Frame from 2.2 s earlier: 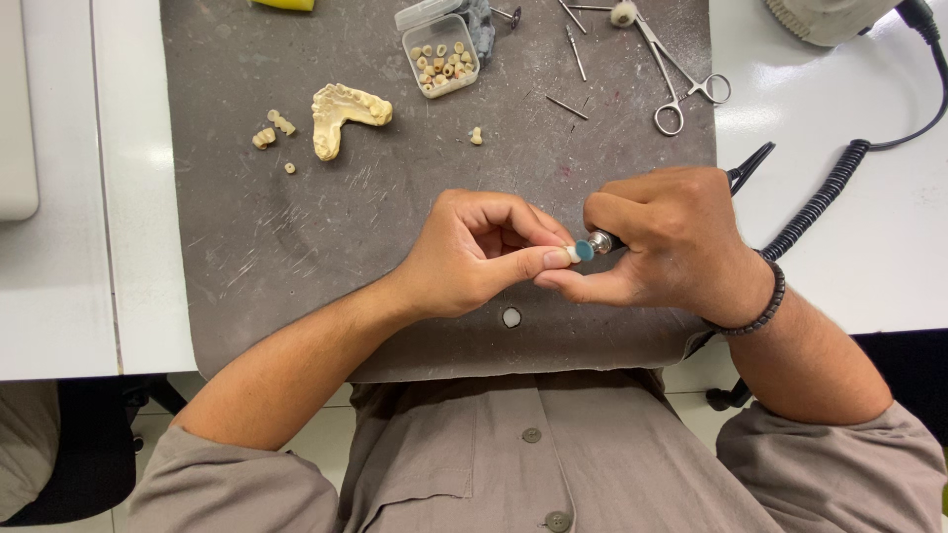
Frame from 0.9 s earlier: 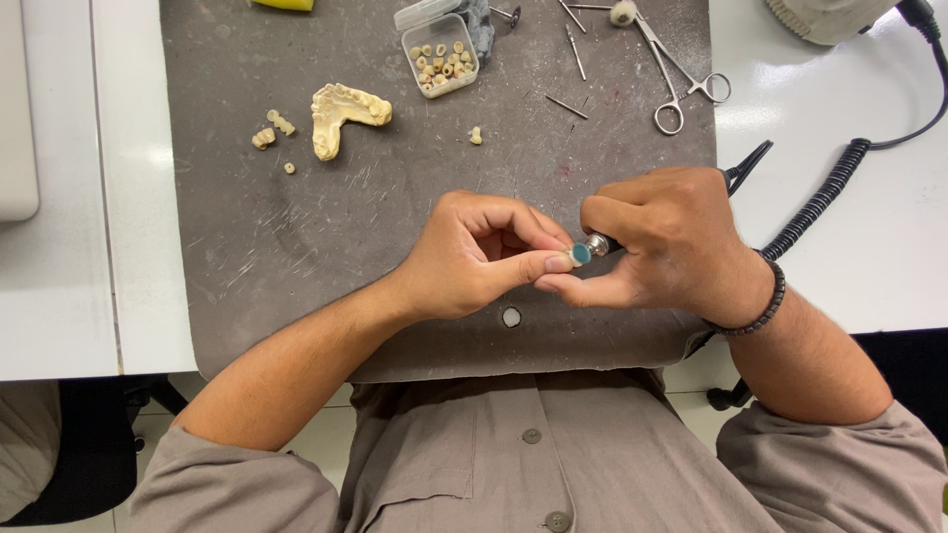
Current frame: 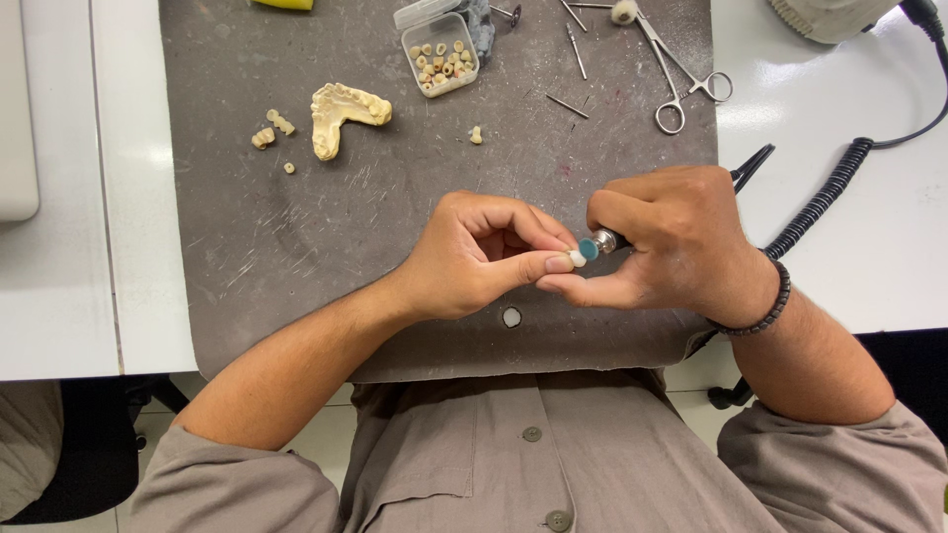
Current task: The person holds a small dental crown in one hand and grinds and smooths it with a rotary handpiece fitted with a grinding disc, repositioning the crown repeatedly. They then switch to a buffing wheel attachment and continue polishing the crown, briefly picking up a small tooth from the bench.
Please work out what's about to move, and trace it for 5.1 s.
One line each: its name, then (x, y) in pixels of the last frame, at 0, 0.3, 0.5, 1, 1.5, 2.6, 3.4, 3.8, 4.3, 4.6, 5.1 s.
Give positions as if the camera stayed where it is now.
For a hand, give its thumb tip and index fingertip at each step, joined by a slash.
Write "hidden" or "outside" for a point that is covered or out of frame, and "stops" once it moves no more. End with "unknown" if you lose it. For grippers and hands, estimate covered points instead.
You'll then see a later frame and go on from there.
small white dental crown: (576, 258) (573, 255) (573, 254) (574, 252) (576, 261) (577, 253) (579, 259) (576, 261) (574, 254) (573, 243) (565, 219)
rotary handpiece with teal grinding disc: (607, 240) (604, 249) (604, 252) (607, 244) (600, 240) (609, 239) (605, 236) (602, 243) (607, 248) (618, 245) (652, 245)
left hand: (555, 262)/(554, 261) (554, 260)/(553, 258) (554, 260)/(553, 257) (554, 257)/(553, 254) (555, 266)/(553, 263) (555, 260)/(555, 257) (556, 265)/(556, 262) (556, 264)/(556, 263) (555, 260)/(555, 258) (553, 249)/(553, 246) (551, 236)/(564, 219)
right hand: (546, 276)/(623, 242) (547, 276)/(622, 246) (547, 274)/(622, 247) (546, 271)/(622, 247) (545, 281)/(616, 241) (550, 274)/(623, 242) (549, 278)/(616, 238) (550, 280)/(614, 247) (549, 275)/(621, 247) (560, 264)/(611, 243) (575, 224)/(583, 206)

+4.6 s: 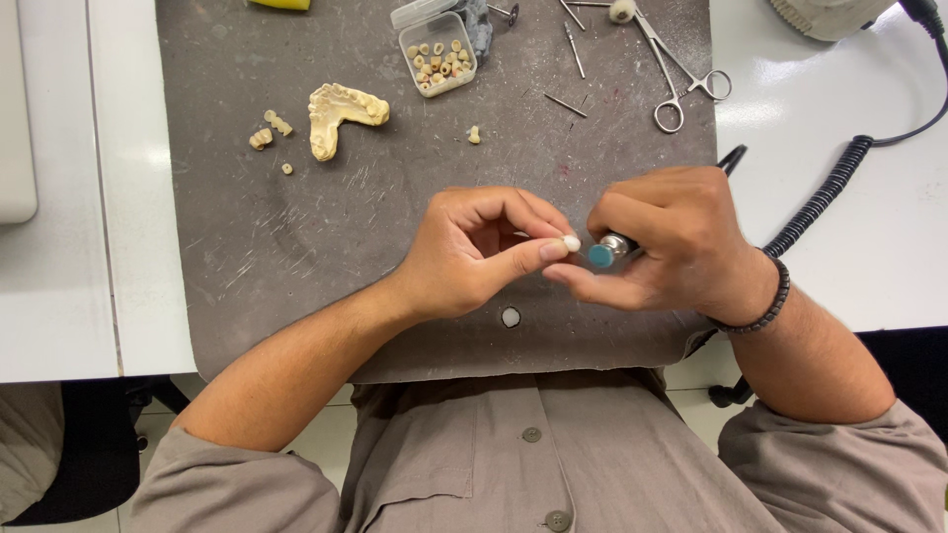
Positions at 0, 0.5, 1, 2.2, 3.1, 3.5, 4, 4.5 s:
small white dental crown: (572, 243) (564, 219) (576, 237) stops
rotary handpiece with teal grinding disc: (618, 244) (651, 245) (612, 224) (610, 224) (609, 226) (607, 231) (600, 237) (610, 227)
left hand: (552, 249)/(552, 246) (550, 236)/(563, 218) (550, 245)/(568, 228) stops
right hand: (559, 264)/(610, 243) (575, 223)/(582, 206) (544, 265)/(626, 228) (545, 263)/(627, 236) (543, 264)/(620, 238) (542, 263)/(618, 238) (545, 263)/(613, 237) (547, 263)/(624, 236)

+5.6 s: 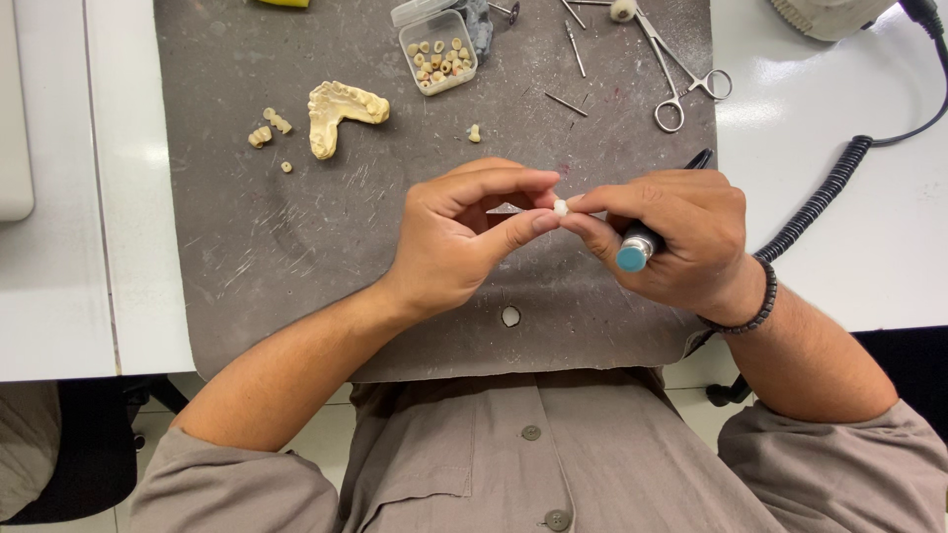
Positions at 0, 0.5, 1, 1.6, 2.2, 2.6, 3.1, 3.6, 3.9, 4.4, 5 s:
small white dental crown: (560, 207) (567, 217) (573, 235) stops
rotary handpiece with teal grinding disc: (641, 240) (647, 232) (607, 223) (611, 224) (604, 227) (603, 228) (609, 220) (606, 227) (617, 217) (607, 228) (605, 233)
left hand: (546, 220)/(557, 185) (548, 228)/(560, 210) (554, 246)/(566, 225) (554, 244)/(566, 224) (554, 244)/(566, 225) (555, 247)/(567, 228) (554, 244)/(564, 223) (553, 241)/(564, 221) (554, 248)/(570, 228) stops
right hand: (563, 222)/(580, 203) (555, 265)/(610, 222) (541, 260)/(629, 236) (542, 259)/(627, 235) (542, 257)/(619, 240) (544, 255)/(622, 240) (544, 255)/(630, 231) (542, 261)/(625, 237) (544, 262)/(640, 232) (542, 266)/(624, 237) (544, 263)/(621, 237)

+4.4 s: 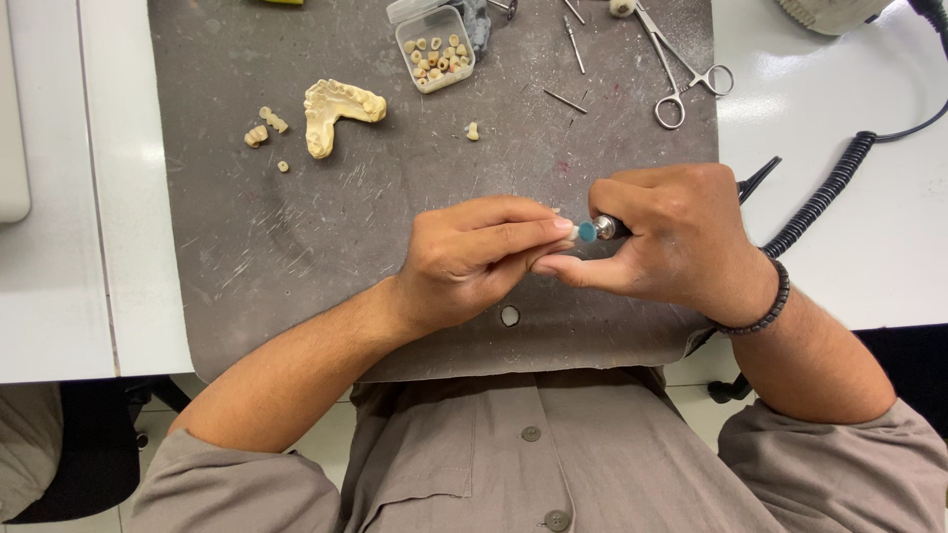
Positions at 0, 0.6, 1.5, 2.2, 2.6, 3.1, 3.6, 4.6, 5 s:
small white dental crown: (573, 232) (571, 236) (571, 237) (564, 213) (556, 203) (563, 214) (574, 233) stops
rotary handpiece with teal grinding disc: (607, 227) (605, 231) (608, 229) (646, 245) (638, 241) (646, 240) (614, 223) (614, 224) (612, 231)
left hand: (552, 249)/(565, 226) (558, 247)/(564, 226) (555, 244)/(564, 226) (545, 217)/(559, 214) (533, 200)/(555, 188) (553, 230)/(565, 206) (557, 243)/(569, 221) stops
right hand: (541, 264)/(624, 235) (543, 261)/(622, 235) (542, 266)/(623, 239) (566, 230)/(578, 207) (562, 219)/(576, 198) (568, 227)/(585, 210) (546, 265)/(628, 232) (545, 264)/(628, 237) (544, 267)/(622, 241)

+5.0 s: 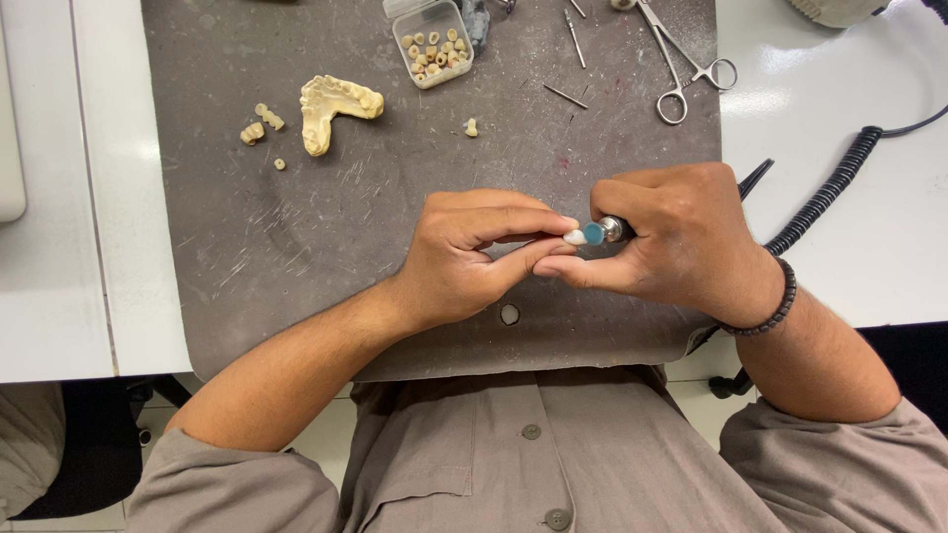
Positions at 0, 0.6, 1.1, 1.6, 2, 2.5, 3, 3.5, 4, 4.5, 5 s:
small white dental crown: (575, 237) (574, 237) (576, 243) (573, 241) (577, 245) (575, 246) (580, 246) (577, 241) (567, 219) (565, 219) (580, 255)
rotary handpiece with teal grinding disc: (613, 228) (612, 232) (616, 227) (612, 234) (614, 232) (609, 237) (618, 230) (629, 240) (653, 250) (657, 257) (622, 238)
left hand: (557, 243)/(568, 222) (558, 243)/(570, 225) (560, 253)/(571, 232) (557, 247)/(570, 228) (561, 253)/(573, 235) (561, 254)/(572, 236) (560, 254)/(575, 235) (556, 248)/(569, 228) (552, 233)/(569, 214) (552, 233)/(567, 211) (567, 261)/(577, 242)
right hand: (544, 264)/(623, 238) (544, 263)/(622, 240) (544, 263)/(624, 241) (546, 265)/(619, 244) (546, 266)/(621, 243) (546, 268)/(621, 248) (547, 265)/(627, 241) (555, 262)/(618, 241) (572, 221)/(585, 211) (573, 228)/(584, 208) (545, 277)/(630, 240)

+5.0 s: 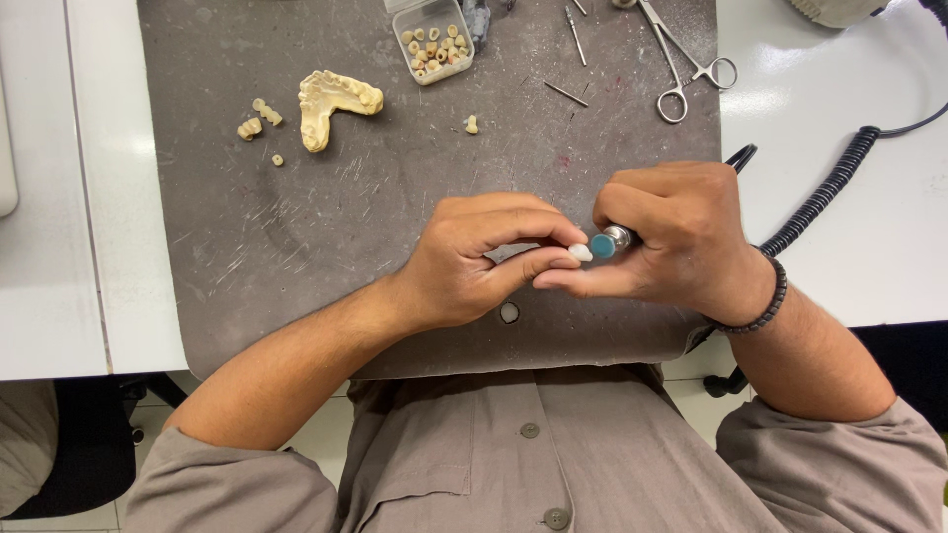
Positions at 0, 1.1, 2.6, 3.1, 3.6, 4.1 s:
small white dental crown: (579, 253) (582, 275) (580, 264) (580, 262) (576, 246) (564, 205)
rotary handpiece with teal grinding disc: (621, 237) (613, 260) (618, 255) (616, 257) (615, 243) (654, 240)
left hand: (566, 259)/(576, 240) (569, 279)/(580, 269) (564, 269)/(577, 254) (564, 268)/(576, 255) (561, 252)/(571, 238) (552, 225)/(564, 195)
right hand: (544, 275)/(629, 239) (543, 300)/(628, 261) (542, 288)/(631, 259) (541, 288)/(625, 258) (550, 266)/(613, 239) (571, 211)/(587, 194)

